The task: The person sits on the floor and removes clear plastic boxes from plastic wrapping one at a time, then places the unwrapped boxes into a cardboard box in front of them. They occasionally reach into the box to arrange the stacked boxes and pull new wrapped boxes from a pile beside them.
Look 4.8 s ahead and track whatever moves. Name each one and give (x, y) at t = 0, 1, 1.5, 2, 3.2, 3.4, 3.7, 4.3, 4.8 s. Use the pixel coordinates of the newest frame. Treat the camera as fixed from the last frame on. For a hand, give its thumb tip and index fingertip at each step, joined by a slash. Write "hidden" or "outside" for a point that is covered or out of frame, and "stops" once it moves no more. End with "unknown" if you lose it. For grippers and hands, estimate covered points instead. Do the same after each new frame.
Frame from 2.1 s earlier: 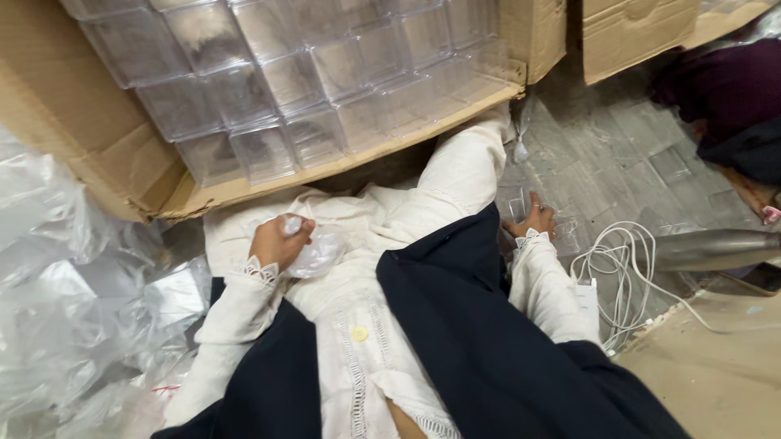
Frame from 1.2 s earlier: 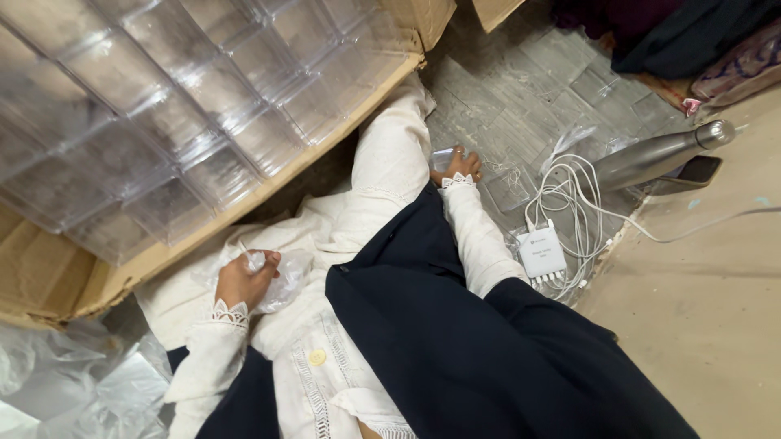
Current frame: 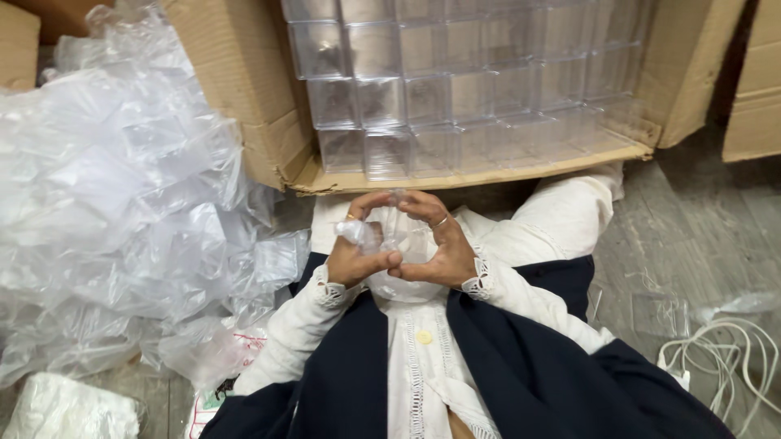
bunch of clear plastic bags: (388, 271) (380, 273) (381, 277) (380, 277) (373, 269) (374, 262) (379, 227) (394, 229) (386, 227)
clear plastic box: (400, 232) (380, 231) (379, 233) (378, 233) (385, 217) (398, 194) (398, 154) (390, 154) (390, 154)
left hand: (399, 257)/(387, 197) (391, 262)/(368, 192) (391, 269)/(369, 193) (387, 268)/(367, 191) (364, 243)/(360, 222) (369, 227)/(363, 208) (335, 154)/(358, 150) (378, 176)/(374, 181) (379, 184)/(376, 187)
right hand: (394, 273)/(402, 206) (399, 268)/(392, 212) (396, 273)/(399, 216) (395, 273)/(397, 215) (398, 235)/(402, 197) (417, 207)/(412, 176) (416, 151)/(418, 124) (431, 166)/(428, 150) (415, 172)/(412, 155)

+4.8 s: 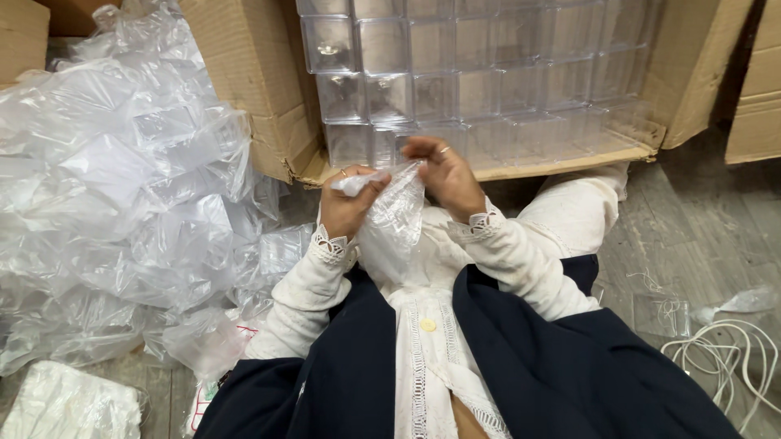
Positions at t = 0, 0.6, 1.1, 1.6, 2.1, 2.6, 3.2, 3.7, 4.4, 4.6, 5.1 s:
bunch of clear plastic bags: (390, 222) (396, 240) (399, 234) (404, 226) (351, 261) (89, 186) (373, 223) (388, 240) (382, 219) (378, 184) (379, 208)
clear plastic box: (393, 146) (393, 146) (393, 146) (396, 159) (363, 205) (86, 142) hidden hidden hidden hidden hidden
clear plastic box: hidden hidden hidden hidden hidden (393, 144) (393, 144) (393, 144) (393, 144) (393, 144) (382, 163)
left hand: (385, 179)/(381, 183) (384, 188)/(378, 202) (375, 186)/(380, 181) (380, 167)/(386, 164) (327, 214)/(333, 214) (87, 140)/(48, 136) (350, 163)/(360, 156) (370, 191)/(364, 199) (366, 190)/(369, 188) (372, 130)/(368, 130) (355, 137)/(354, 148)
right hand: (420, 169)/(418, 152) (405, 187)/(403, 188) (444, 180)/(444, 177) (432, 172)/(433, 175) (368, 223)/(374, 226) (388, 209)/(392, 206) (401, 173)/(394, 161) (391, 183)/(389, 188) (419, 174)/(418, 167) (407, 140)/(411, 131) (407, 131)/(410, 144)

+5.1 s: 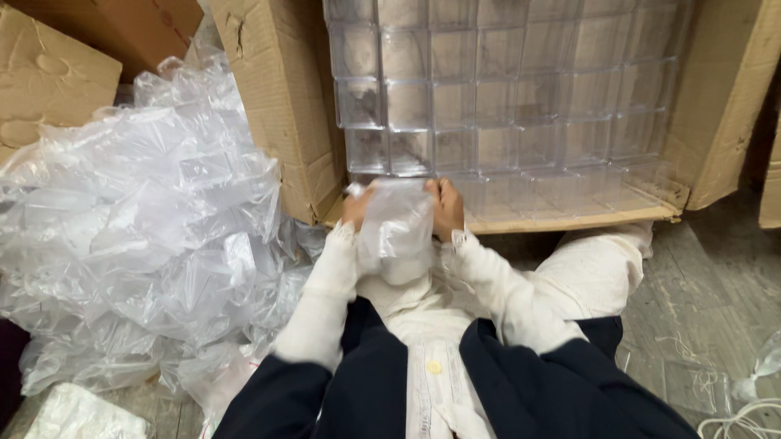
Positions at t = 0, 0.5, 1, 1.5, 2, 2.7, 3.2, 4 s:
bunch of clear plastic bags: (397, 250) (351, 298) (334, 329) (128, 218) (373, 239) (400, 287) (408, 280) (411, 288)
clear plastic box: (400, 210) (362, 268) (323, 220) (126, 168) hidden hidden hidden hidden
clear plastic box: hidden hidden hidden hidden (390, 241) (397, 232) (411, 215) (413, 195)
left hand: (377, 181)/(376, 190) (356, 261)/(367, 276) (333, 243)/(327, 268) (137, 169)/(107, 165) (330, 185)/(354, 179) (377, 208)/(383, 209) (399, 227)/(393, 217) (405, 236)/(397, 235)
right hand: (428, 177)/(429, 190) (392, 253)/(395, 256) (357, 278)/(359, 265) (405, 268)/(408, 257) (383, 263)/(393, 230) (390, 254)/(405, 219) (431, 226)/(434, 214) (429, 225)/(429, 235)

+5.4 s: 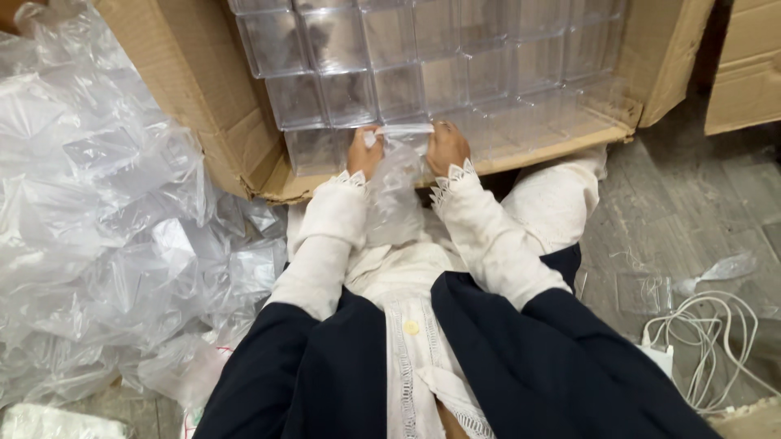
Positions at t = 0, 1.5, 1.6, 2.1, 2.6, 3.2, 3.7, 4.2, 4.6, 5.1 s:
bunch of clear plastic bags: (395, 183) hidden (260, 252) (384, 227) (393, 240) (399, 247) (412, 190) (416, 201) (318, 276) (188, 259)
clear plastic box: hidden (408, 140) (408, 140) (408, 140) (408, 140) (408, 140) (408, 140) (427, 141) (331, 244) (142, 195)
right hand: (430, 126)/(429, 116) (404, 191)/(407, 189) (390, 186)/(392, 178) (400, 190)/(402, 169) (427, 179)/(424, 186) (441, 171)/(439, 180) (470, 128)/(471, 116) (460, 131)/(459, 141) (351, 232)/(353, 236) (410, 160)/(443, 127)

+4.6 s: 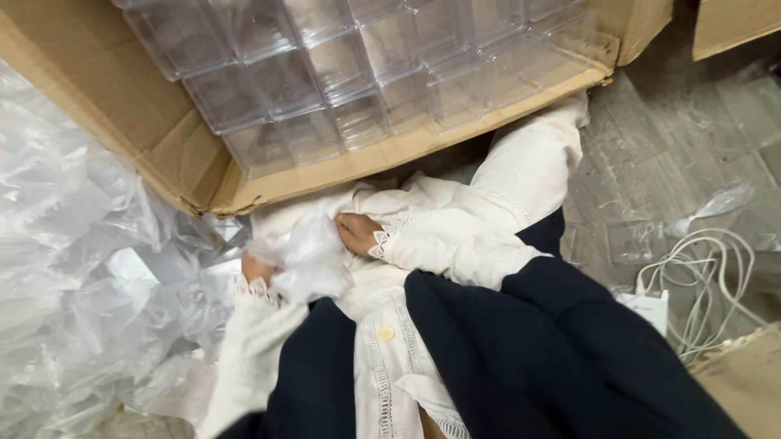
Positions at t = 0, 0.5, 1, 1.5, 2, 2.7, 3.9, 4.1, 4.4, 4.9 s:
bunch of clear plastic bags: (305, 271) (171, 274) (234, 277) (298, 281) (278, 280) (346, 260) (343, 257) (344, 262) (349, 255) (335, 262)
clear plastic box: (307, 241) (101, 222) hidden hidden hidden hidden hidden hidden hidden hidden
clear plastic box: (454, 98) (454, 98) (458, 87) (370, 117) (362, 128) stops
clear plastic box: hidden hidden hidden hidden hidden (541, 153) (362, 186) (363, 188) (362, 204) (371, 207)
left hand: (266, 244)/(273, 228) (106, 256)/(101, 249) (71, 256)/(72, 256) (304, 208)/(299, 208) (311, 215)/(306, 213) (395, 213)/(384, 165) (337, 200)/(341, 150) (348, 207)/(348, 152) (351, 200)/(356, 168) (368, 227)/(346, 165)
right hand: (332, 219)/(336, 222) (379, 135)/(408, 94) (442, 101)/(484, 49) (376, 136)/(401, 80) (540, 185)/(578, 152) (506, 178)/(552, 126) (371, 216)/(379, 155) (373, 219)/(380, 155) (370, 243)/(370, 173) (374, 246)/(373, 178)

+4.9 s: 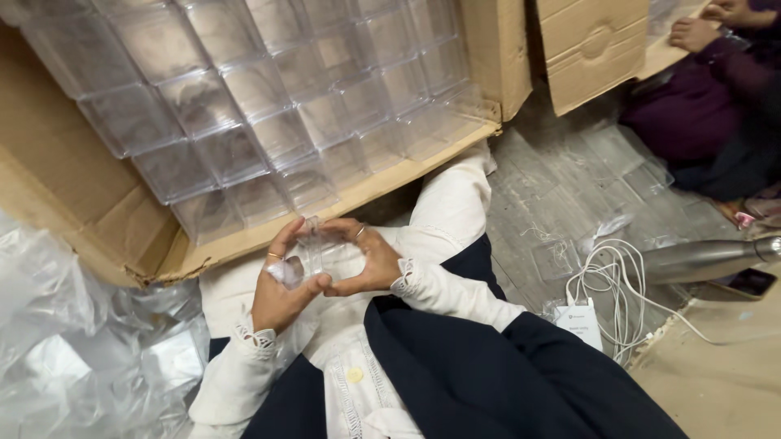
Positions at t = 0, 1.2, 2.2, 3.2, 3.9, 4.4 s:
bunch of clear plastic bags: (293, 317) (299, 290) (281, 299) (251, 281) (227, 389) hidden
clear plastic box: (325, 254) (304, 189) (304, 189) (247, 214) (241, 366) hidden
clear plastic box: hidden hidden hidden hidden (345, 166) (365, 160)
left hand: (323, 276)/(296, 221) (285, 233)/(289, 239) (266, 251)/(269, 274) (217, 213)/(207, 209) (258, 342)/(254, 338) unknown
right hand: (332, 293)/(324, 229) (311, 231)/(307, 225) (290, 235)/(287, 246) (277, 195)/(287, 213) (218, 329)/(215, 337) (357, 176)/(380, 127)

